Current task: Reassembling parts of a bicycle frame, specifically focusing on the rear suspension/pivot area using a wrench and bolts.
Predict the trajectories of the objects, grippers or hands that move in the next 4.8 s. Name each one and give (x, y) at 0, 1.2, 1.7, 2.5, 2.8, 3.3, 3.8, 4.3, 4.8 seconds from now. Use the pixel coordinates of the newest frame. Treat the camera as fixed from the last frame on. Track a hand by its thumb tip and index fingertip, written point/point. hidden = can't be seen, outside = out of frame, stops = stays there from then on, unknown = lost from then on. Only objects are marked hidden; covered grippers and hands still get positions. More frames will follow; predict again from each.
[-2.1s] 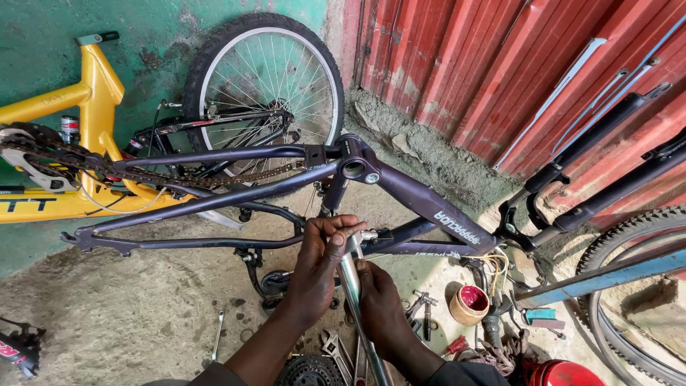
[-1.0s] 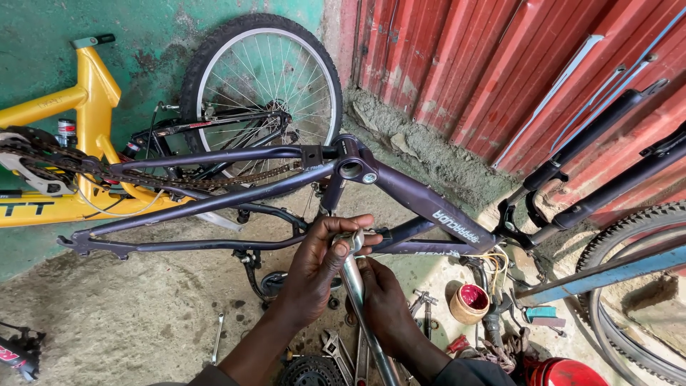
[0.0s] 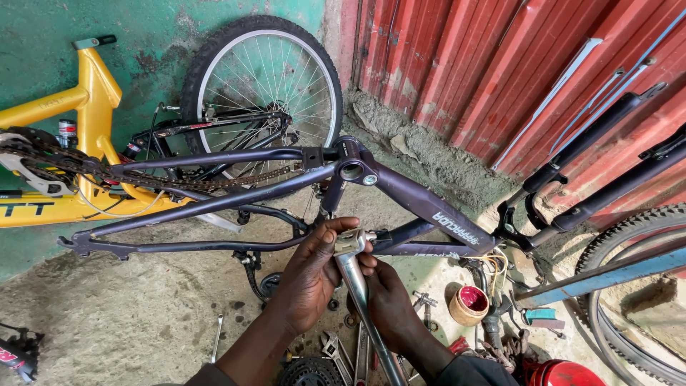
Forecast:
silver seatpost with clamp head: (360, 300) (366, 289) (352, 256) (352, 250) (351, 247) (352, 245) (353, 245) (352, 246) (341, 244)
small rectangular clamp nut: hidden hidden (389, 221) (392, 213) (379, 217) (394, 246) (398, 248) (395, 253) (384, 254)
left hand: (330, 231)/(357, 221) (362, 266)/(365, 244) (362, 273)/(359, 254) (350, 254)/(361, 236) (351, 253)/(361, 244) (355, 255)/(363, 245) (357, 256)/(365, 246) (351, 253)/(363, 245) (347, 248)/(338, 217)
right hand: (366, 268)/(356, 268) (370, 256)/(352, 257) (390, 238)/(372, 238) (402, 226)/(379, 221) (384, 238)/(376, 223) (370, 258)/(365, 238) (370, 258)/(364, 236) (365, 262)/(361, 235) (362, 275)/(367, 228)

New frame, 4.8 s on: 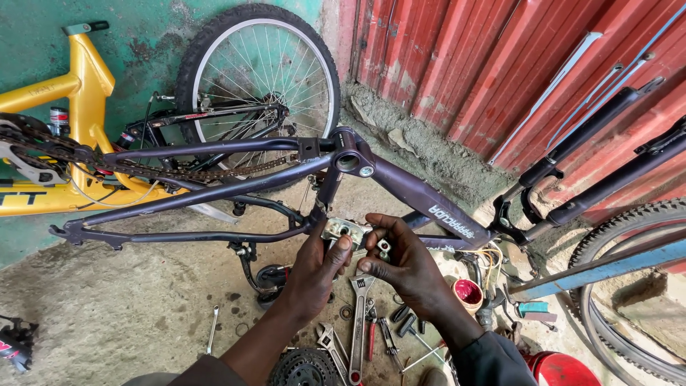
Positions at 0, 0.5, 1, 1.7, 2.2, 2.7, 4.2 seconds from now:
small rectangular clamp nut: (383, 247) (379, 242) (375, 247) (374, 240) (365, 245) (362, 245) (385, 227)
left hand: (346, 240)/(337, 209) (352, 249)/(347, 218) (352, 247)/(345, 214) (354, 250)/(351, 225) (355, 254)/(342, 229) (355, 254)/(346, 231) (371, 261)/(361, 245)
right hand: (361, 267)/(366, 220) (387, 252)/(391, 229) (377, 255)/(377, 233) (376, 254)/(376, 220) (362, 262)/(377, 225) (361, 261)/(377, 219) (388, 240)/(385, 217)

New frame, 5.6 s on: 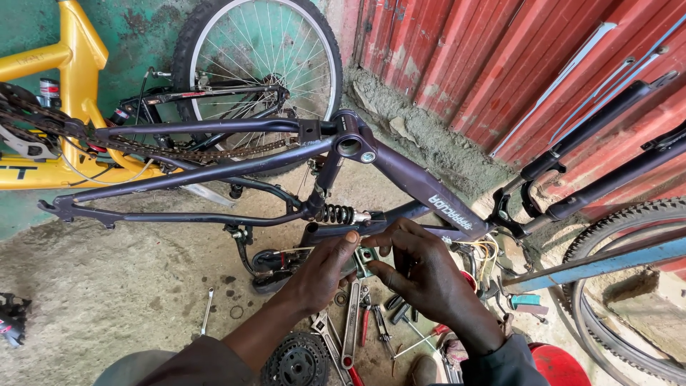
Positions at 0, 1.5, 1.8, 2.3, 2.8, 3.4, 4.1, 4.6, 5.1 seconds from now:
silver seatpost with clamp head: (361, 265) (366, 229) (361, 223) (357, 220) (358, 219) (337, 275) (344, 280) stops
left hand: (348, 234)/(369, 254) (381, 245)/(362, 184) (375, 233)/(364, 195) (372, 228)/(370, 195) (368, 228)/(373, 199) (315, 200)/(312, 201) (332, 209)/(339, 209) (348, 211)/(350, 190) (353, 214)/(353, 189)
right hand: (371, 272)/(365, 251) (332, 293)/(346, 291) (342, 288)/(345, 287) (335, 282)/(344, 284) (337, 283)/(345, 288) (380, 263)/(371, 264) (363, 226)/(367, 222) (362, 234)/(369, 230) (363, 235)/(365, 224)

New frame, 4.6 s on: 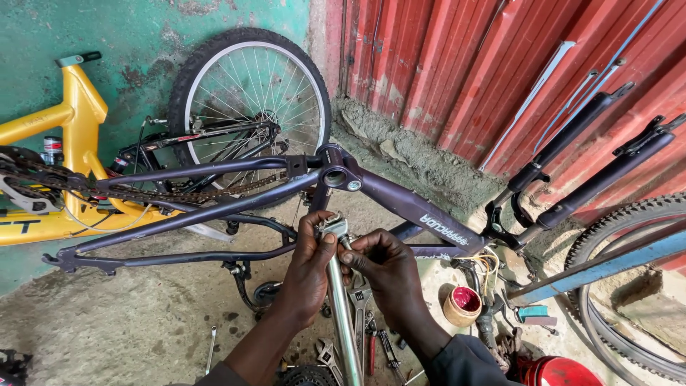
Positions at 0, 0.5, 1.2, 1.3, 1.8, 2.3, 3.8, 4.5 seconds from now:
silver seatpost with clamp head: (341, 303) (335, 304) (333, 309) (329, 315) (334, 247) (332, 265) (325, 271) (328, 271)
left hand: (332, 235)/(333, 215) (336, 238)/(335, 214) (339, 240)/(340, 218) (341, 242)/(343, 219) (347, 252)/(349, 226) (348, 277)/(350, 244) (352, 282)/(341, 240) (355, 282)/(346, 244)
right hand: (347, 257)/(353, 252) (348, 258)/(349, 247) (345, 257)/(346, 255) (347, 258)/(347, 256) (349, 259)/(351, 242) (354, 276)/(342, 250) (352, 282)/(336, 261) (352, 280)/(338, 263)

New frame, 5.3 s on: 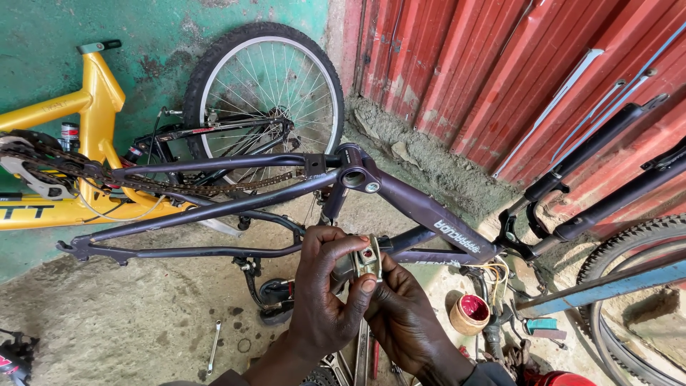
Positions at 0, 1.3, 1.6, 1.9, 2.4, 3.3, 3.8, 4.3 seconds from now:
left hand: (373, 278)/(365, 242) (365, 267)/(360, 236) (363, 263)/(358, 233) (359, 261)/(356, 233) (361, 262)/(358, 235) (378, 274)/(364, 234) stops
right hand: (368, 281)/(358, 251) (360, 272)/(346, 268) (361, 271)/(352, 269) (360, 273)/(348, 265) (360, 271)/(346, 267) (400, 266)/(370, 255) (408, 260)/(378, 244) (392, 267)/(367, 253)

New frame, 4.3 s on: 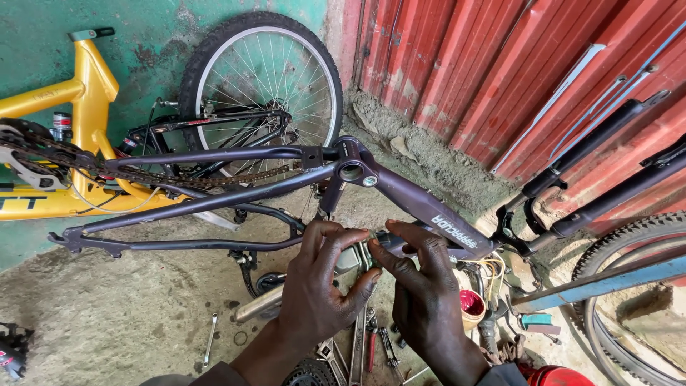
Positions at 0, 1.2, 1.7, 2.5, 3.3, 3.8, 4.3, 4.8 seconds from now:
silver seatpost with clamp head: (340, 264) (335, 257) (325, 244) (342, 257) (325, 242) (219, 247) (234, 273) (247, 293)
dirty crumpled rag: (509, 355) (509, 355) (509, 355) (509, 355) (509, 355) (509, 355) (414, 226) (406, 227)
left hand: (374, 271)/(363, 232) (365, 263)/(353, 224) (351, 247)/(337, 214) (367, 260)/(360, 229) (333, 162)/(329, 155) (202, 162)/(193, 146) unknown
right hand: (394, 266)/(369, 251) (385, 281)/(378, 243) (378, 254)/(390, 287) (359, 270)/(352, 265) (354, 233)/(358, 227) (342, 254)/(356, 249) (431, 221)/(431, 231) (415, 214)/(424, 218)

